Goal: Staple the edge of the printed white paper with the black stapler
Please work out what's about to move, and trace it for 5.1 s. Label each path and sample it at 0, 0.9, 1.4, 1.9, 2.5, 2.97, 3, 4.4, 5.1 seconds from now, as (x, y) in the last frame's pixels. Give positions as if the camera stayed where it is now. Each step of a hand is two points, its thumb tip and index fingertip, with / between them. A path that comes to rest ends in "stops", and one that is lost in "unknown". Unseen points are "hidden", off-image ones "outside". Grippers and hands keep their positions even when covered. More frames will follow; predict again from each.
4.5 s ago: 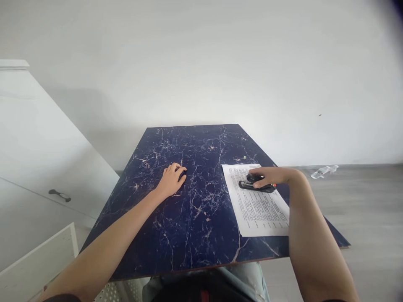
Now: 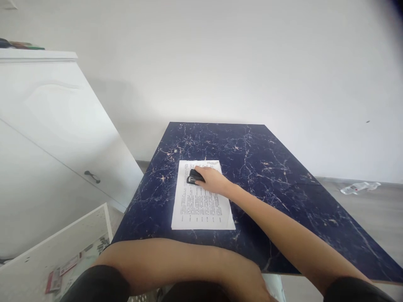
black stapler with orange button: (196, 177) (259, 179) (260, 182) (258, 186) (256, 185) (256, 188) (256, 188) (254, 189) (251, 188)
printed white paper sheets: (201, 195) (218, 190) (212, 188) (214, 193) (215, 199) (214, 201) (215, 201) (217, 199) (218, 198)
right hand: (198, 181)/(196, 175) (257, 183)/(260, 182) (259, 184)/(255, 178) (252, 187)/(247, 177) (255, 172)/(249, 179) (254, 174)/(253, 183) (254, 174)/(253, 183) (251, 176)/(254, 185) (249, 177)/(253, 185)

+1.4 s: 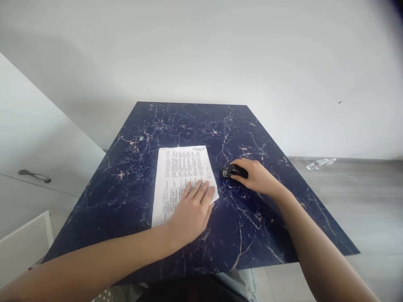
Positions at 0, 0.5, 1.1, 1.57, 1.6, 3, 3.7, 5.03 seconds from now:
black stapler with orange button: (235, 172) (231, 175) (226, 173) (226, 174) (226, 175) (223, 176) (221, 176) (226, 175)
left hand: (212, 206)/(216, 189) (211, 210)/(219, 192) (212, 214)/(221, 195) (214, 215)/(221, 195) (214, 214)/(221, 195) (215, 214)/(221, 194) (214, 213)/(221, 195) (211, 211)/(219, 192)
right hand: (234, 175)/(230, 168) (225, 179)/(220, 168) (229, 163)/(223, 169) (228, 164)/(227, 174) (228, 164)/(227, 175) (225, 167)/(228, 176) (223, 167)/(227, 176) (229, 162)/(232, 174)

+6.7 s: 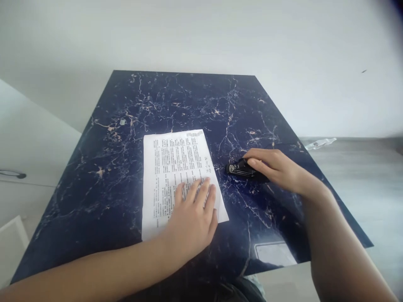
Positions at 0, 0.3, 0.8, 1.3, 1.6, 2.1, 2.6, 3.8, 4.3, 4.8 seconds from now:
black stapler with orange button: (246, 169) (249, 169) (210, 148) (190, 157) (190, 157) (191, 157) (191, 158) (188, 158) (187, 163) (183, 163)
printed white paper sheets: (180, 180) (183, 175) (189, 182) (188, 197) stops
left hand: (215, 210)/(217, 187) (217, 205)/(216, 182) (215, 201)/(215, 187) (136, 137)/(142, 136) (138, 136)/(146, 134) (136, 133)/(153, 134) (136, 134)/(152, 134) unknown
right hand: (247, 162)/(246, 166) (252, 179)/(258, 173) (210, 156)/(218, 154) (194, 158)/(197, 151) (219, 145)/(208, 148) (207, 150)/(201, 151) (203, 153)/(199, 153) (204, 175)/(189, 175) (191, 171)/(196, 160) (200, 188)/(192, 181)

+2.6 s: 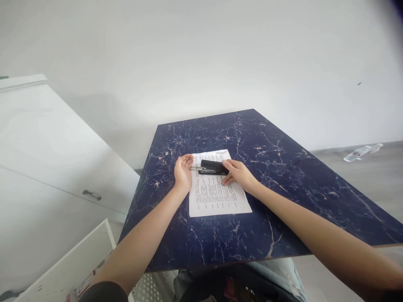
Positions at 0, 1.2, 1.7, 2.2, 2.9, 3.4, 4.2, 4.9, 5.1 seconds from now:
small strip of silver staples: (166, 153) (166, 153) (166, 153) (166, 153) (168, 153) (169, 154) (191, 165) (193, 159) (194, 160)
right hand: (222, 163)/(220, 165) (224, 174)/(215, 174) (216, 175)/(218, 169) (222, 180)/(217, 175) (264, 147)/(262, 145) (270, 145)/(268, 141) (223, 173)/(221, 168) (225, 170)/(224, 164) (225, 169)/(224, 164)

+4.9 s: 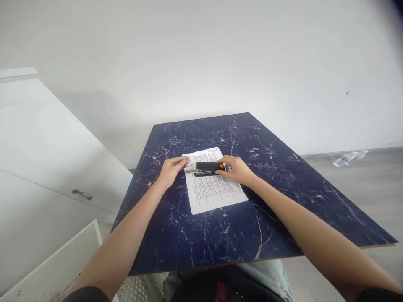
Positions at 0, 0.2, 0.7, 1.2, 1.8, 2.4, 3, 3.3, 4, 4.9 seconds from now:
black stapler with orange button: (210, 169) (210, 167) (210, 167) (210, 168) (209, 167) (210, 167) (210, 167) (210, 168) (213, 169) (237, 164)
printed white paper sheets: (211, 180) (212, 179) (212, 179) (212, 179) (212, 179) (212, 179) (212, 179) (212, 179) (212, 179) (197, 174)
small strip of silver staples: (187, 160) (188, 161) (191, 167) (191, 168) (191, 168) hidden hidden hidden hidden hidden
left hand: (187, 161)/(188, 158) (189, 163)/(189, 159) (196, 170)/(195, 167) (195, 171)/(194, 168) (195, 171)/(194, 167) (194, 173)/(193, 169) (189, 171)/(188, 168) (197, 171)/(196, 168) (196, 173)/(203, 166) (218, 197)/(222, 189)
right hand: (218, 172)/(217, 166) (218, 171)/(217, 166) (218, 171)/(217, 166) (218, 171)/(217, 166) (218, 171)/(217, 166) (218, 171)/(217, 166) (219, 173)/(217, 166) (218, 173)/(217, 166) (215, 168)/(212, 163) (239, 163)/(234, 159)

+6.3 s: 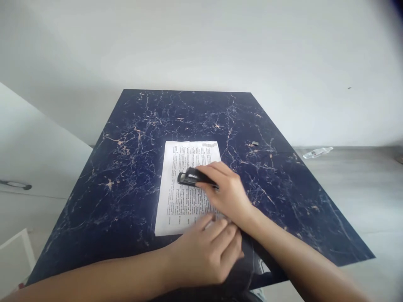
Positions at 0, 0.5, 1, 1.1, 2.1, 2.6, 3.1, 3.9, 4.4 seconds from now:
black stapler with orange button: (197, 178) (244, 188) (281, 191) (282, 193) (282, 194) (279, 191) (244, 197) (117, 193) (124, 191)
printed white paper sheets: (192, 187) (242, 196) (278, 201) (278, 202) (278, 202) (274, 199) (240, 205) (123, 204) (124, 202)
left hand: (237, 252)/(237, 234) outside outside outside outside outside unknown
right hand: (202, 180)/(192, 170) (247, 191)/(241, 180) (287, 198)/(282, 182) (288, 199)/(286, 180) unknown

